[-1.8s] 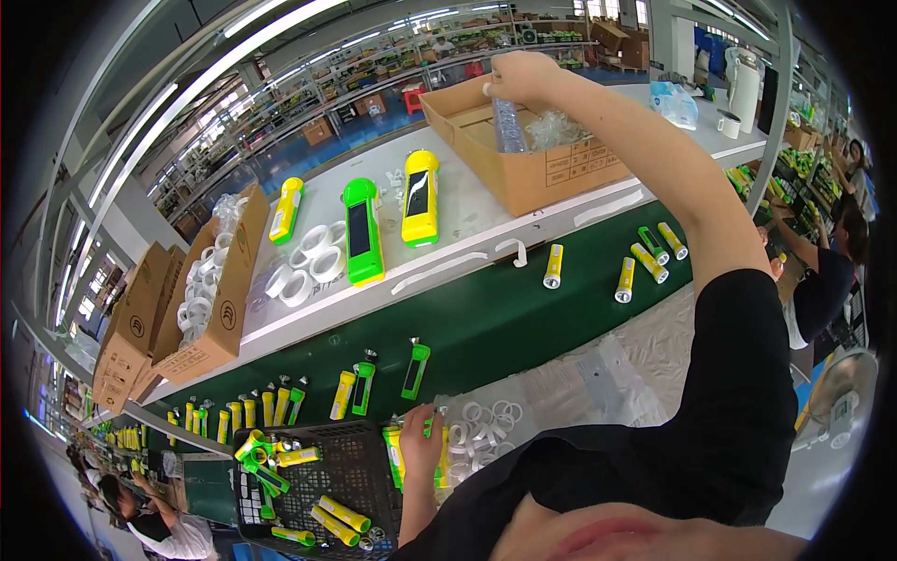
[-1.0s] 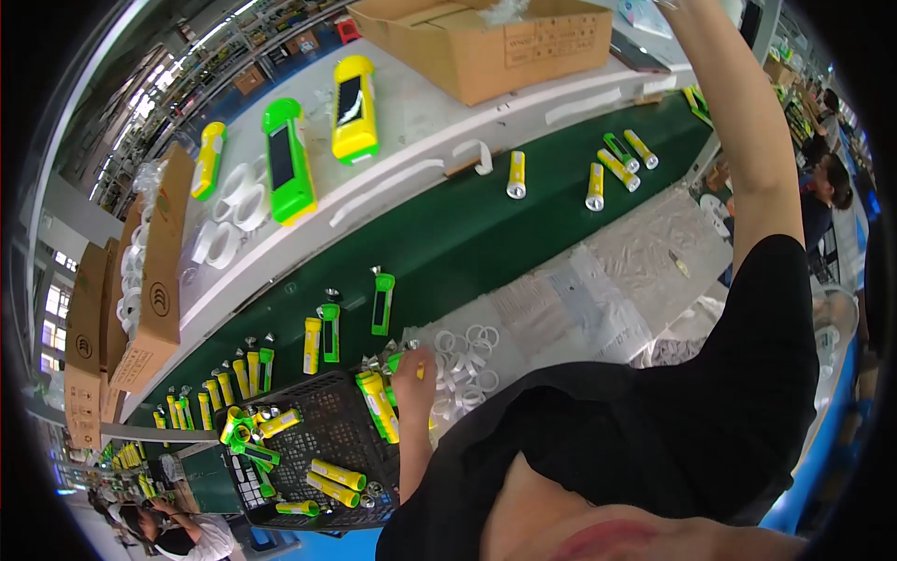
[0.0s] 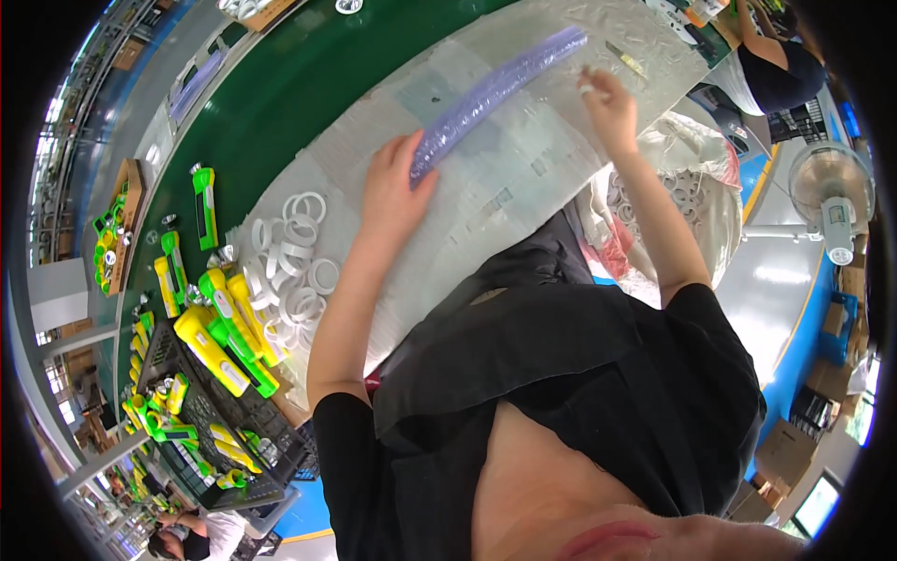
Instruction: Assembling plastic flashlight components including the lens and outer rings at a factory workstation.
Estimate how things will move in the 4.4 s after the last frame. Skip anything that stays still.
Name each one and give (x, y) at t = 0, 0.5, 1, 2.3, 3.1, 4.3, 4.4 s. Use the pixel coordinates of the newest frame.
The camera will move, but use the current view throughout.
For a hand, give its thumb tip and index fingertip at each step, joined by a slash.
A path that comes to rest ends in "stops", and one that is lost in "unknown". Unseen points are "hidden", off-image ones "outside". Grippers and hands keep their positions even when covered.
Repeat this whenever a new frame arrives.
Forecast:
long stack of clear bluish lenses: (493, 91) (479, 96) (470, 85) (459, 92) (466, 93) (478, 81) (474, 84)
clear plastic wrapper: (496, 90) (481, 93) (469, 83) (458, 89) (463, 93) (478, 79) (475, 81)
left hand: (432, 169)/(418, 132) (394, 195)/(370, 171) (370, 174)/(363, 157) (358, 177)/(356, 175) (350, 153)/(349, 147) (407, 111)/(403, 102) (405, 110)/(401, 101)
right hand: (581, 85)/(586, 68) (621, 49)/(621, 36) (565, 17)/(552, 11) (561, 26)/(569, 33) (476, 104)/(469, 71) (568, 46)/(562, 41) (568, 44)/(561, 37)

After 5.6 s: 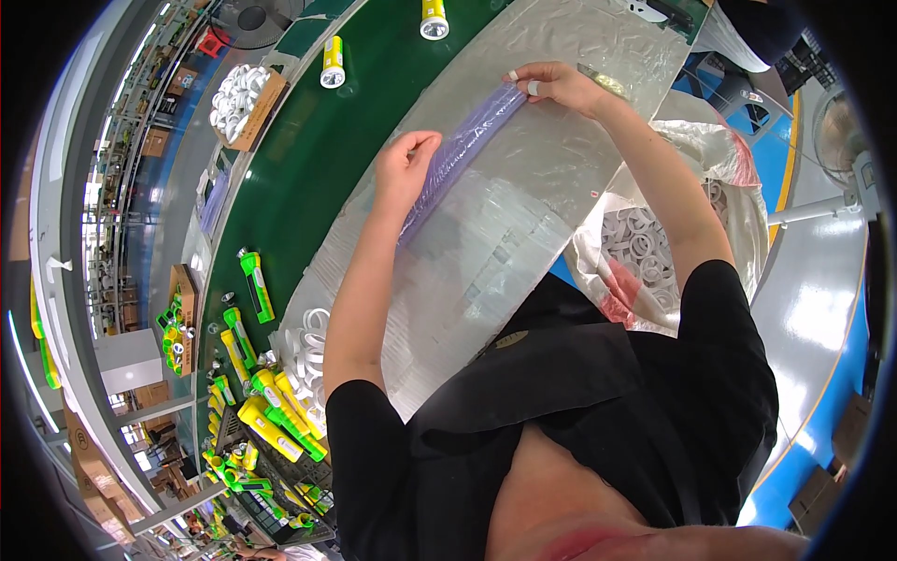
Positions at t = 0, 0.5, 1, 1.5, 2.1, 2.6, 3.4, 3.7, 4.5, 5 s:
long stack of clear bluish lenses: (455, 157) (475, 142) (492, 112) (486, 120) (472, 143) (459, 140) (419, 163) (437, 153) (453, 138) (445, 146)
clear plastic wrapper: (458, 149) (483, 126) (496, 107) (498, 107) (489, 115) (464, 112) (411, 144) (441, 140) (444, 105) (416, 129)
left hand: (445, 139)/(440, 133) (472, 121)/(468, 107) (496, 121)/(484, 96) (496, 122)/(485, 99) (492, 113)/(479, 98) (471, 146)/(447, 133) (341, 212)/(350, 211) (392, 212)/(375, 198) (385, 163)/(390, 162) (364, 154)/(372, 171)
right hand: (533, 87)/(508, 75) (518, 82)/(507, 80) (523, 81)/(509, 75) (512, 77)/(499, 71) (491, 72)/(488, 64) (490, 68)/(488, 66) (496, 54)/(493, 48) (517, 62)/(517, 54) (511, 16)/(503, 13) (449, 103)/(433, 79)

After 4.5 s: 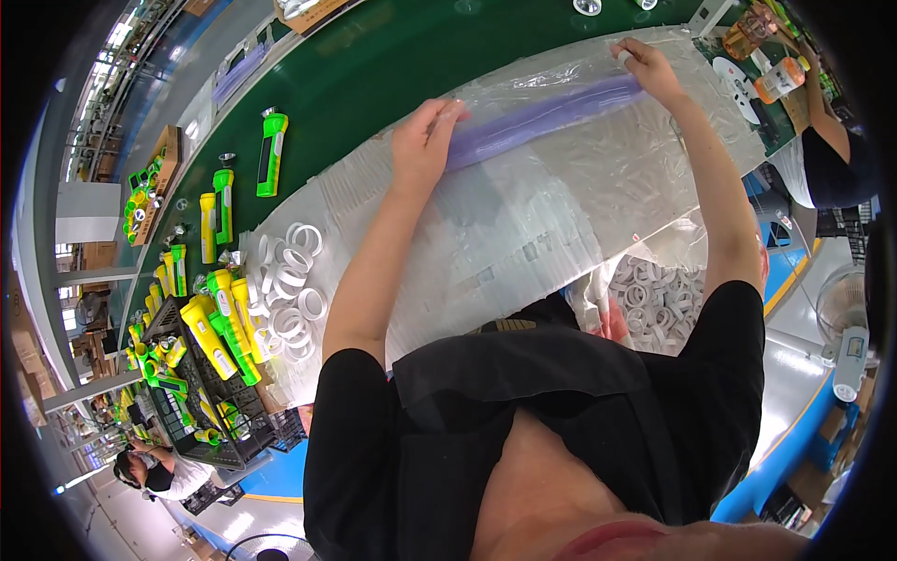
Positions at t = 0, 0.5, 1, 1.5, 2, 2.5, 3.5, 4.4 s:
long stack of clear bluish lenses: (535, 121) (532, 124) (552, 118) (627, 97) (633, 97) (636, 89) stops
clear plastic wrapper: (535, 84) (504, 93) (544, 86) (610, 73) (593, 78) stops
left hand: (453, 108)/(456, 111) (431, 89)/(428, 110) (443, 80)/(450, 103) (538, 62)/(511, 77) (515, 59)/(500, 39) (529, 127)/(589, 104) (533, 140)/(595, 114) (423, 243)/(437, 170)
right hand: (631, 41)/(625, 34) (551, 87)/(553, 58) (449, 158)/(451, 132) (544, 127)/(542, 104) (543, 134)/(550, 98) (589, 117)/(605, 84) (606, 112)/(606, 92) (464, 238)/(440, 203)

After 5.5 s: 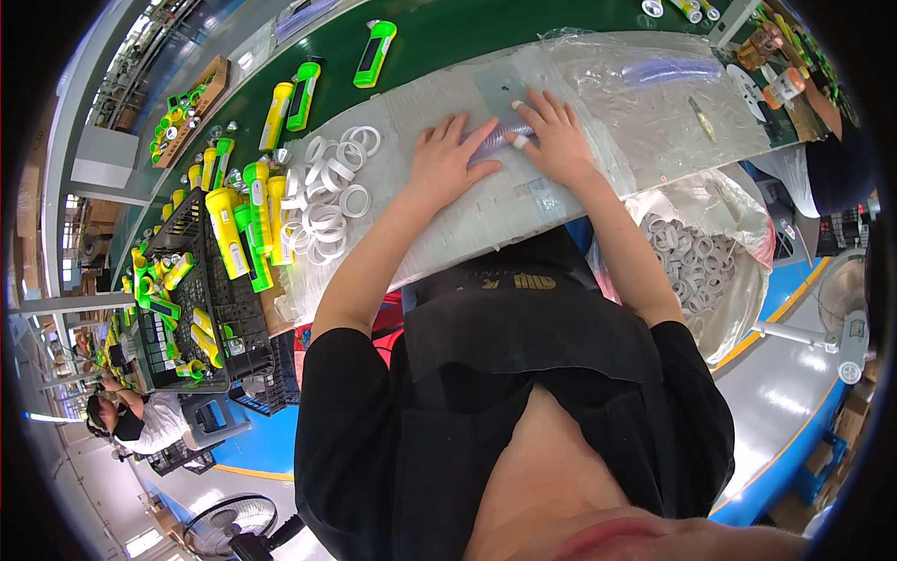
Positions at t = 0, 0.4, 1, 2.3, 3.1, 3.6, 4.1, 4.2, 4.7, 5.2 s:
short stack of clear bluish lenses: (502, 136) (464, 140) stops
green and yellow flashlight: (374, 53) (385, 44) (422, 147) (458, 229) (377, 214) (377, 196) (383, 198) (374, 199) (407, 201) (413, 202)
white plastic ring: hidden hidden hidden hidden hidden (324, 178) (350, 171) (358, 170) (417, 155) (422, 145)
left hand: (500, 166)/(498, 118) (407, 60)/(372, 33) (423, 147)/(396, 94) (432, 190)/(410, 159) (379, 192)/(371, 162) (363, 181)/(357, 158) (399, 203)/(383, 171) (404, 199)/(390, 165) (455, 180)/(425, 151) (457, 167)/(432, 144)
right hand: (518, 126)/(525, 93) (542, 117)/(557, 86) (451, 99)/(441, 94) (469, 186)/(450, 177) (404, 176)/(390, 165) (393, 176)/(382, 154) (395, 171)/(381, 139) (397, 175)/(381, 127) (465, 160)/(443, 135) (431, 150)/(447, 107)

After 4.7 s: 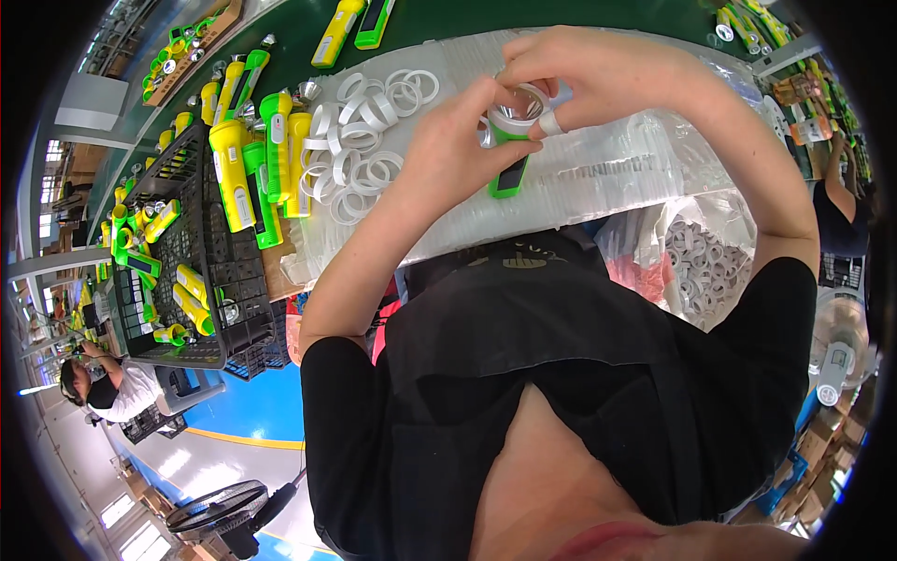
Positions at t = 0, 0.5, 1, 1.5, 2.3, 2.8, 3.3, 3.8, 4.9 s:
green and yellow flashlight: (510, 158) (512, 157) (516, 160) (517, 165) (511, 26) outside (685, 0) stops
green and yellow flashlight: (376, 21) (376, 21) (376, 21) (376, 21) (376, 21) outside (537, 114) (507, 253) (507, 197)
white plastic ring: (516, 108) (520, 100) (525, 104) (531, 120) outside outside (687, 3) stops
left hand: (537, 144)/(513, 106) (537, 131)/(516, 100) (540, 137)/(521, 104) (547, 146)/(531, 113) (508, 54)/(496, 14) (427, 15)/outside (493, 80)/(461, 28) (503, 192)/(504, 160) (498, 162)/(517, 135)
right hand: (552, 125)/(534, 94) (523, 107)/(542, 65) (521, 113)/(546, 75) (536, 144)/(527, 96) outside outside (506, 106)/(492, 91) (475, 201)/(457, 177) (496, 162)/(476, 151)

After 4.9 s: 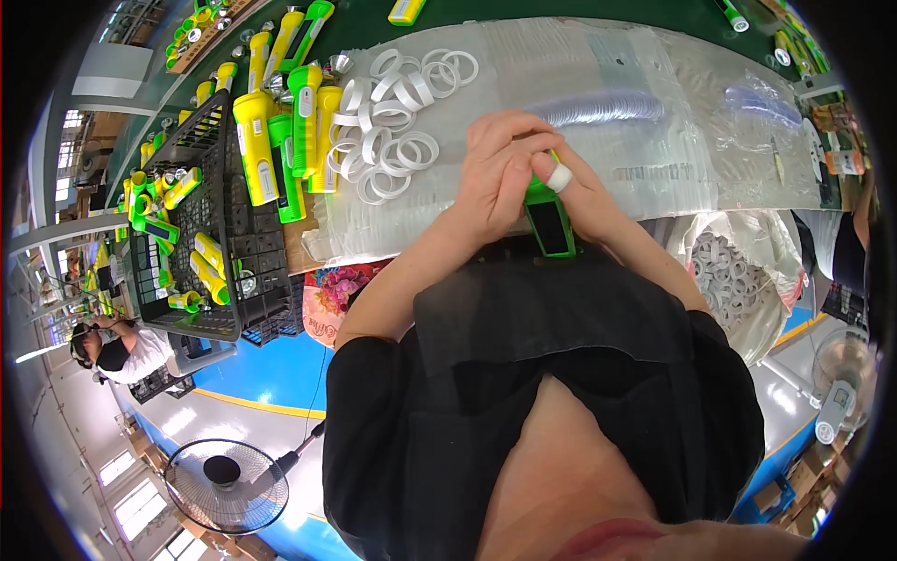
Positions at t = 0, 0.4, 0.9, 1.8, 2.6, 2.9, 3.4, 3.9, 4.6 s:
green and yellow flashlight: (547, 213) (566, 146) (563, 148) (586, 167) (591, 165) (601, 78) outside (721, 23) (721, 23)
yellow flashlight with green trim: (408, 10) (408, 10) (408, 10) (408, 10) (408, 10) (408, 10) outside (564, 65) (532, 237)
white plastic ring: hidden hidden (531, 85) (601, 116) (625, 132) (639, 65) outside (711, 6) (711, 6)
left hand: (533, 160)/(555, 133) (444, 92)/(440, 57) (540, 129)/(538, 92) (608, 151)/(600, 112) (610, 181)/(615, 77) (596, 147)/(601, 97) outside (507, 8)/(504, 6) (524, 184)/(548, 159)
right hand: (531, 159)/(511, 144) (554, 107)/(542, 79) (535, 103)/(526, 70) (615, 141)/(617, 102) (626, 153)/(631, 94) (648, 59)/(623, 31) outside (563, 18)/(535, 23) (502, 183)/(484, 164)

